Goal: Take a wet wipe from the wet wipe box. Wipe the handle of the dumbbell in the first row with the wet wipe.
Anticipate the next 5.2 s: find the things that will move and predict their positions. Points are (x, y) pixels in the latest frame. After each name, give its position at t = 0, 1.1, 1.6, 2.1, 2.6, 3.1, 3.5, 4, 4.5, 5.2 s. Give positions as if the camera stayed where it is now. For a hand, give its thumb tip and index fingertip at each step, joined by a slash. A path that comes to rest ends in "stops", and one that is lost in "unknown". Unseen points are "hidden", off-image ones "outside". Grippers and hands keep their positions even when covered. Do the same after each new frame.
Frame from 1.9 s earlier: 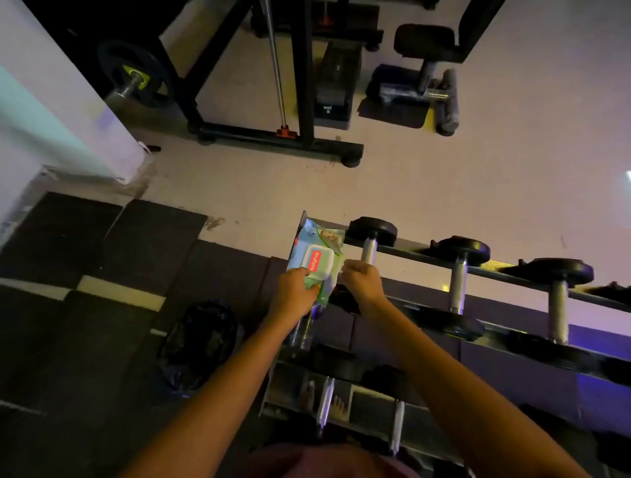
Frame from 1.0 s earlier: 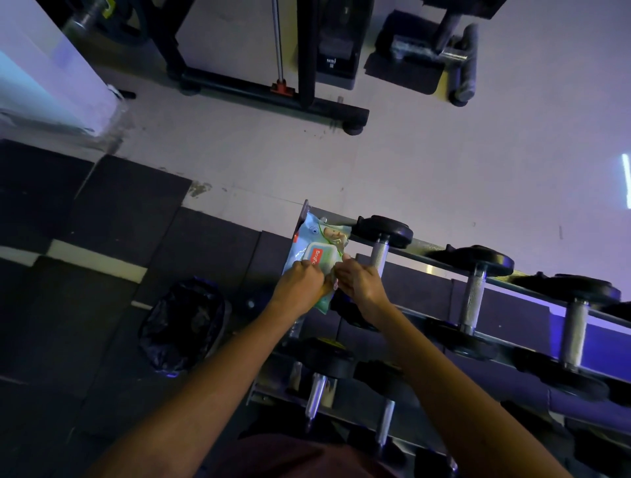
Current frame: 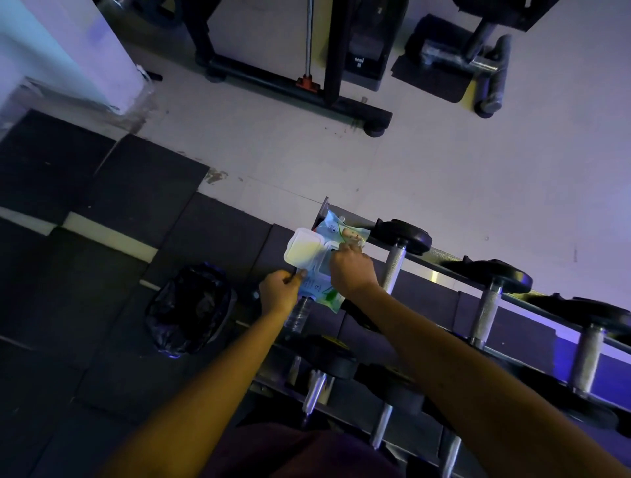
white wet wipe: hidden (335, 262) (361, 269) (405, 285) (397, 296) (381, 285) (387, 272) (399, 254) (381, 295) (378, 287)
left hand: (305, 270)/(292, 291) (304, 272)/(293, 292) (304, 271)/(295, 294) (308, 286)/(304, 295) (368, 322)/(375, 303) (366, 318)/(369, 296) (366, 320)/(365, 298) stops
right hand: (337, 265)/(337, 256) (333, 271)/(334, 269) (373, 267)/(370, 268) (438, 288)/(433, 283) (425, 288)/(434, 283) (383, 297)/(383, 293) (400, 262)/(396, 254) (412, 269)/(406, 255) (394, 304)/(388, 299) (395, 296)/(387, 292)

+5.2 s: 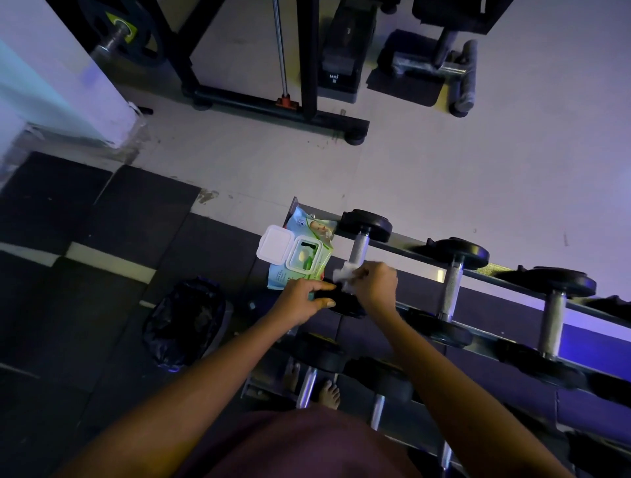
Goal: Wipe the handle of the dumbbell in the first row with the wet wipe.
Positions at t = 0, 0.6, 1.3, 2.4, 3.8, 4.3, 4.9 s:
white wet wipe: (345, 273) (346, 281) (349, 280) (356, 240) (356, 247) (358, 284) (473, 315)
left hand: (333, 303)/(333, 284) (322, 296)/(324, 307) (343, 286)/(351, 292) (338, 289)/(331, 290) (344, 297)/(328, 288) (350, 296)/(341, 289) (462, 337)/(447, 323)
right hand: (361, 279)/(354, 277) (359, 288)/(353, 285) (364, 290)/(355, 284) (372, 248)/(364, 245) (365, 257)/(361, 256) (370, 291)/(371, 285) (481, 316)/(491, 313)

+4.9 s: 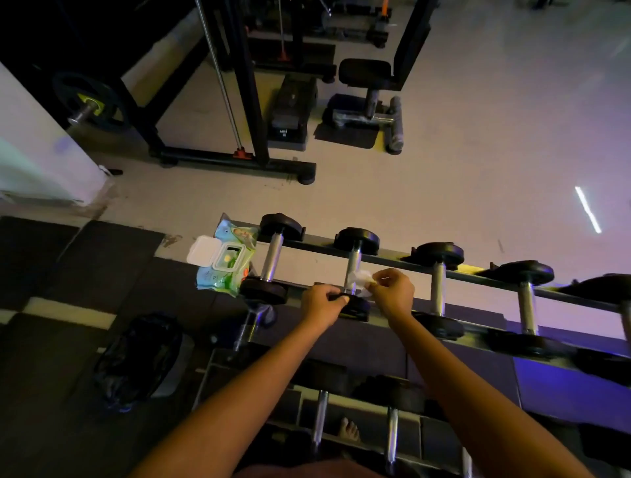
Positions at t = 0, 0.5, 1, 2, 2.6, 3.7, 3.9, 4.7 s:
white wet wipe: (361, 282) (350, 285) (352, 252) (344, 286) (344, 284) (344, 284) (348, 274) (344, 286)
left hand: (346, 296)/(339, 290) (341, 299)/(336, 285) (333, 291)/(334, 291) (330, 290)/(332, 297) (329, 292)/(330, 300) (341, 286)/(356, 298) (346, 289)/(361, 298) (351, 294)/(345, 290)
right hand: (367, 282)/(374, 278) (361, 290)/(361, 284) (368, 258)/(360, 251) (358, 292)/(353, 287) (356, 289)/(351, 285) (358, 288)/(352, 284) (361, 280)/(355, 275) (356, 293)/(353, 288)

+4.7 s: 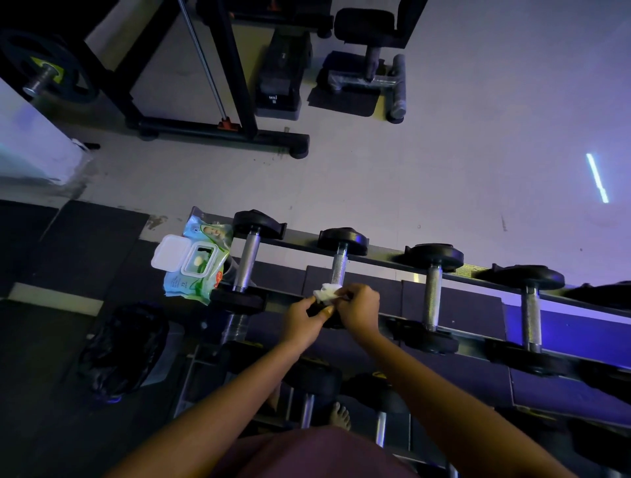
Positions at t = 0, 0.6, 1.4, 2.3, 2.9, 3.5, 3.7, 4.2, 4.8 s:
white wet wipe: (327, 294) (328, 289) (354, 348) (448, 400) (473, 370) (434, 317) (426, 308) (428, 291) (428, 275)
left hand: (333, 308)/(327, 301) (333, 307)/(317, 296) (338, 372)/(333, 362) (415, 405)/(408, 390) (448, 377)/(437, 367) (431, 329)/(422, 323) (418, 327)/(413, 327) (406, 318)/(403, 325) (405, 318)/(399, 342)
right hand: (341, 302)/(337, 296) (340, 293)/(338, 288) (364, 354)/(367, 350) (461, 408)/(464, 399) (487, 373)/(487, 364) (449, 324)/(447, 318) (443, 315)/(438, 307) (444, 299)/(438, 294) (448, 284)/(437, 279)

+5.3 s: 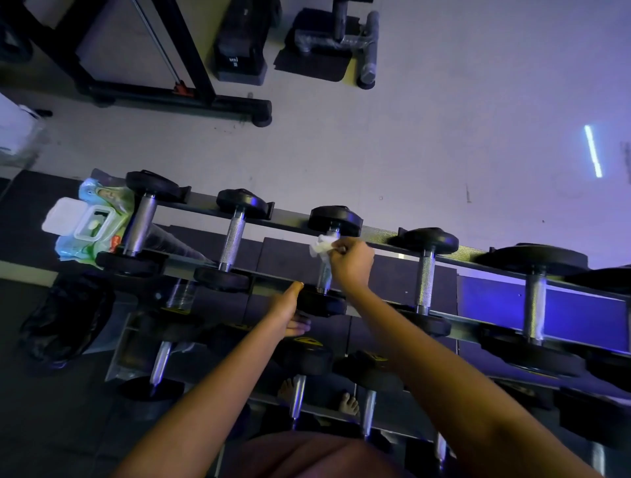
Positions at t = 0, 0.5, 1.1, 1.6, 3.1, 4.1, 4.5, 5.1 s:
white wet wipe: (322, 246) (317, 280) (322, 251) (320, 269) (316, 283) (379, 334) (446, 353) (456, 335)
left hand: (303, 284)/(307, 309) (307, 285)/(315, 305) (311, 285)/(322, 302) (319, 289)/(331, 297) (310, 291)/(313, 298) (354, 339)/(357, 338) (423, 365)/(410, 348) (437, 346)/(420, 329)
right hand: (342, 254)/(334, 248) (331, 287)/(327, 280) (339, 259)/(332, 255) (339, 276)/(332, 269) (330, 291)/(326, 285) (390, 345)/(391, 338) (460, 360)/(460, 352) (470, 341)/(470, 331)

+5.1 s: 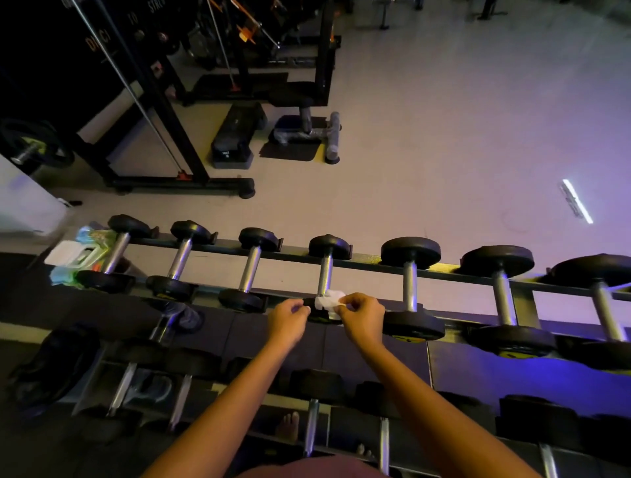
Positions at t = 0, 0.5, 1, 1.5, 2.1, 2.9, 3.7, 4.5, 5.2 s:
white wet wipe: (329, 303) (320, 287) (320, 259) (316, 290) (316, 269) (316, 263) (315, 269) (319, 278) (316, 290)
left hand: (306, 306)/(301, 299) (305, 301)/(305, 294) (306, 302)/(305, 308) (302, 302)/(300, 304) (302, 299)/(303, 304) (306, 295)/(301, 303) (310, 297)/(311, 310) (318, 297)/(320, 308) (313, 298)/(308, 307)
right hand: (340, 306)/(341, 299) (330, 289)/(331, 283) (334, 263)/(328, 260) (329, 294)/(325, 290) (330, 273)/(323, 272) (323, 267)/(328, 261) (327, 271)/(324, 270) (331, 283)/(327, 279) (327, 295)/(324, 291)

